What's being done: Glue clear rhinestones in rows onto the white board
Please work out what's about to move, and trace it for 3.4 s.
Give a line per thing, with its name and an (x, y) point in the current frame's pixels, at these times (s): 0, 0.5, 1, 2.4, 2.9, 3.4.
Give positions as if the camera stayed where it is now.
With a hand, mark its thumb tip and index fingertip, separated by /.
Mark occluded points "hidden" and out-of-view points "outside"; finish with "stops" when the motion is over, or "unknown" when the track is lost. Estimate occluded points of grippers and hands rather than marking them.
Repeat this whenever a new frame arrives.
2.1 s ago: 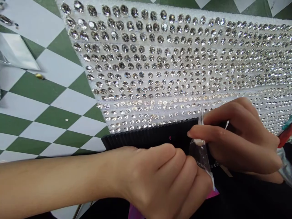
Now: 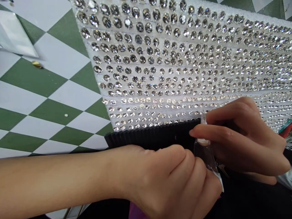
clear plastic glue cone: (206, 152) (206, 152) (219, 170) hidden hidden hidden
left hand: (211, 185)/(192, 174) (217, 187)/(193, 176) (216, 200)/(185, 186) unknown
right hand: (202, 133)/(193, 132) (202, 131)/(193, 131) (226, 143)/(205, 147) unknown

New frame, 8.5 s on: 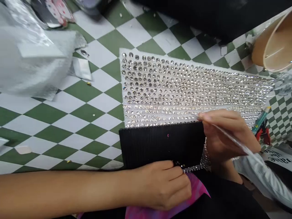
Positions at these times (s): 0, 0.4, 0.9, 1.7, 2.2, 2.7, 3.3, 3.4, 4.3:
clear plastic glue cone: hidden (269, 139) (217, 134) (210, 131) (213, 137) (221, 132) (215, 135) (212, 138) (213, 133)
left hand: (185, 189)/(187, 183) (187, 194)/(185, 184) (185, 186)/(182, 183) (185, 187)/(182, 184) (182, 186)/(182, 181) (185, 187)/(181, 184) (186, 188)/(183, 186) (186, 189)/(183, 187) (188, 189)/(184, 188)

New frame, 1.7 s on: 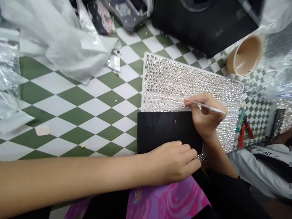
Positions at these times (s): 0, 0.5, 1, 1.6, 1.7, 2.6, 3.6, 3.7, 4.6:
clear plastic glue cone: (208, 107) (210, 110) (215, 107) (211, 106) (210, 110) (210, 109) (205, 104) (205, 104) (203, 101)
right hand: (187, 102)/(186, 103) (192, 102)/(189, 99) (193, 105)/(194, 99) (185, 104)/(188, 99) (185, 105)/(186, 101) (189, 100)/(185, 104) (185, 97)/(181, 102) (186, 97)/(181, 102) (189, 93)/(177, 100)

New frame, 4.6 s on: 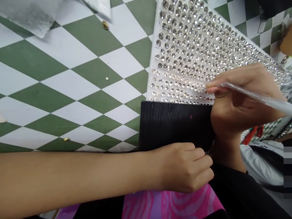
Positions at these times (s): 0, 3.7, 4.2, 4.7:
clear plastic glue cone: (255, 96) hidden (233, 117) (237, 120)
left hand: (208, 169)/(198, 173) (205, 167)/(195, 174) (206, 170)/(195, 175) (208, 169)/(203, 170)

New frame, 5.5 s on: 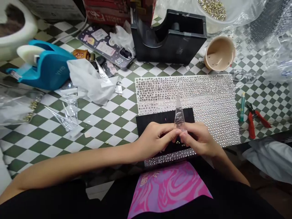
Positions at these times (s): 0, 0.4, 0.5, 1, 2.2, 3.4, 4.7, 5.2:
clear plastic glue cone: (179, 116) (198, 118) (200, 120) (210, 138) (172, 120) (183, 127) (177, 126) (178, 129)
left hand: (182, 130)/(173, 143) (186, 140)/(187, 137) (190, 143)/(195, 141) (203, 159)/(210, 161) (173, 133)/(164, 132) (176, 141)/(174, 143) (177, 145)/(179, 143) (175, 148)/(181, 147)
right hand: (182, 133)/(179, 140) (197, 134)/(200, 148) (201, 138)/(204, 152) (208, 161)/(225, 156) (177, 138)/(178, 136) (182, 139)/(182, 136) (181, 142)/(183, 143) (182, 144)/(183, 146)

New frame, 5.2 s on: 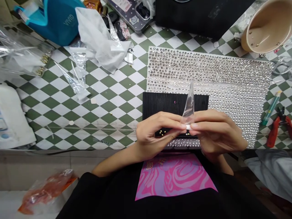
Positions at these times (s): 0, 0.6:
left hand: (180, 131)/(189, 129) (182, 127)/(175, 119)
right hand: (190, 128)/(192, 128) (184, 128)/(190, 124)

